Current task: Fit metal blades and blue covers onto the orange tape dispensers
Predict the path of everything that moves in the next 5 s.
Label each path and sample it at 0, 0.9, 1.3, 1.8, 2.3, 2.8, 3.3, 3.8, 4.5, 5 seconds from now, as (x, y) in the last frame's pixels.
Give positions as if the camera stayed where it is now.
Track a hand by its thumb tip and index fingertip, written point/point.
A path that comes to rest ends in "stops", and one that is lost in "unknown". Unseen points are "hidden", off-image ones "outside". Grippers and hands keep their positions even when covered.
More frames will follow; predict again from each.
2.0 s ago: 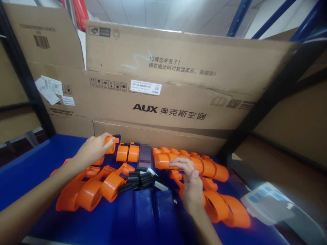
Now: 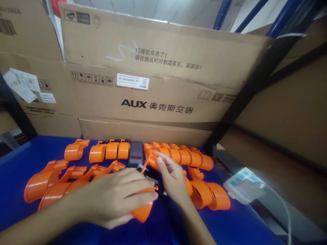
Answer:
orange tape dispenser: (145, 197) (129, 198) (127, 195) (127, 193) (129, 194) (127, 194) (126, 196) (126, 195) (135, 199) (134, 200)
serrated metal blade: hidden hidden (151, 181) (150, 173) (149, 165) (151, 160) (153, 158) (152, 158) (148, 159) (141, 158)
left hand: (131, 210)/(159, 194) (132, 166)/(132, 162) (131, 162)/(131, 160) (131, 162)/(131, 160) (132, 162)/(132, 161) (131, 162)/(133, 164) (132, 162)/(134, 166) (132, 161)/(134, 173) (138, 168)/(138, 160) (138, 166)/(140, 163)
right hand: (158, 157)/(153, 152) (150, 172)/(151, 176) (148, 179)/(154, 180) (150, 174)/(152, 178) (153, 163)/(149, 163) (154, 162)/(153, 156) (156, 159)/(156, 156) (155, 160)/(155, 157) (152, 164)/(152, 152) (150, 169)/(151, 151)

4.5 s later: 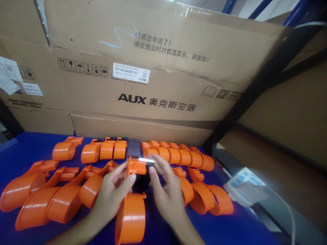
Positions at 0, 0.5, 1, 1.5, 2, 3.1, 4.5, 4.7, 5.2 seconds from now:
orange tape dispenser: (131, 209) (130, 210) (117, 206) (119, 209) (120, 208) (120, 209) (134, 208) (131, 209) (129, 211)
serrated metal blade: (146, 161) (139, 160) (129, 152) (133, 155) (133, 155) (133, 156) (135, 159) (134, 159) (133, 158)
left hand: (135, 172)/(136, 161) (135, 170)/(138, 165) (123, 161)/(124, 177) (126, 164)/(129, 173) (126, 164)/(128, 174) (127, 164)/(130, 172) (133, 172)/(134, 167) (134, 171)/(134, 172) (133, 170)/(132, 167)
right hand: (151, 167)/(152, 153) (149, 173)/(150, 152) (142, 175)/(137, 170) (140, 176)/(137, 170) (140, 177)/(135, 171) (140, 171)/(137, 166) (149, 171)/(149, 155) (149, 170)/(148, 157) (152, 169)/(146, 163)

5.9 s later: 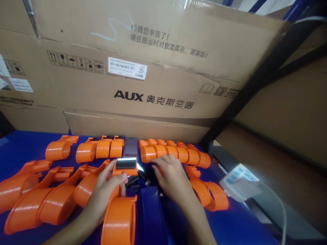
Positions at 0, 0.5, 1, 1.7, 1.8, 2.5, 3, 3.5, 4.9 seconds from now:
orange tape dispenser: (120, 212) (121, 213) (122, 213) (125, 210) (125, 210) (127, 209) (126, 214) (126, 217) hidden
serrated metal blade: (127, 159) (128, 159) (128, 159) (128, 160) (128, 160) (130, 161) (138, 167) hidden hidden
black plastic blade insert: (126, 165) (127, 164) (128, 165) (127, 166) (128, 166) (129, 167) (135, 175) (131, 176) hidden
small blue side cap: hidden (150, 166) (152, 159) (142, 170) (142, 171) (139, 171) (143, 183) (135, 183) hidden
left hand: (127, 170)/(125, 169) (130, 171)/(127, 168) (129, 171)/(128, 169) (131, 169)/(130, 165) (131, 169)/(130, 166) (132, 171)/(131, 165) (138, 181)/(132, 153) (136, 183)/(139, 162) unknown
right hand: (155, 165)/(150, 163) (150, 167)/(148, 165) (154, 160)/(154, 162) (143, 172)/(143, 174) (143, 173)/(141, 174) (141, 175)/(139, 182) (147, 173)/(142, 157) (136, 177)/(141, 173) (160, 179)/(156, 178)

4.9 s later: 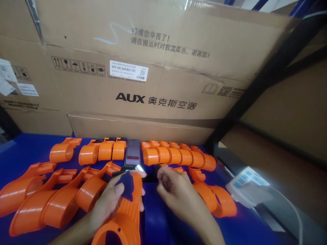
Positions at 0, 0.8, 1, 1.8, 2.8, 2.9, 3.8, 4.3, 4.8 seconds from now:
orange tape dispenser: hidden (120, 220) (119, 215) (140, 196) (134, 180) (127, 175) (128, 170) (127, 170) (133, 177)
small blue side cap: hidden (127, 180) (123, 173) (124, 175) (123, 180) hidden hidden hidden hidden
large blue plastic cover: hidden hidden hidden (150, 167) (148, 174) (145, 178) (137, 186) (136, 186) (155, 180)
right hand: (163, 183)/(159, 182) (157, 166)/(155, 159) unknown

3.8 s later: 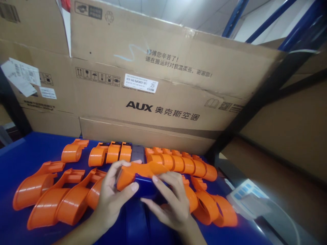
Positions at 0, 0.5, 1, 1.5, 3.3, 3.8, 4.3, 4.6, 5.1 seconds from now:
orange tape dispenser: (141, 172) (140, 173) (147, 178) (143, 172) (86, 156) (81, 158) stops
large blue plastic cover: (146, 189) (146, 189) (164, 184) (160, 160) hidden hidden hidden hidden hidden
left hand: (134, 182)/(126, 164) (135, 181)/(126, 164) (145, 202)/(134, 160) (138, 194)/(132, 162) (94, 149)/(93, 144) (140, 173)/(139, 166) (143, 177)/(141, 177) (138, 172)/(139, 168) (88, 210)/(111, 183)
right hand: (146, 194)/(154, 176) (145, 195)/(153, 176) (164, 203)/(169, 166) (175, 181)/(162, 160) unknown

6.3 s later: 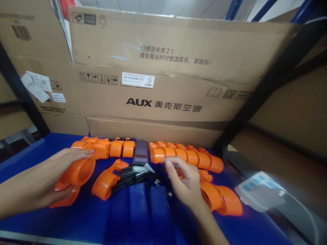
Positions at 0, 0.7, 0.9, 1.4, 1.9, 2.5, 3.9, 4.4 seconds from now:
orange tape dispenser: (80, 167) (148, 188) (130, 179) (125, 178) (125, 180) (132, 185) (132, 186) (135, 191)
left hand: (75, 177)/(90, 154) (151, 162)/(153, 158) (135, 155)/(138, 159) (133, 157)/(134, 160) (132, 156)/(133, 158) (136, 158)/(145, 160) (138, 159)/(140, 161) (141, 162)/(143, 158)
right hand: (167, 161)/(163, 165) (164, 151)/(159, 150) (156, 155)/(152, 152) (149, 163)/(148, 163) (151, 163)/(149, 164) (153, 163)/(150, 164) (158, 156)/(158, 154) (154, 159)/(154, 160)

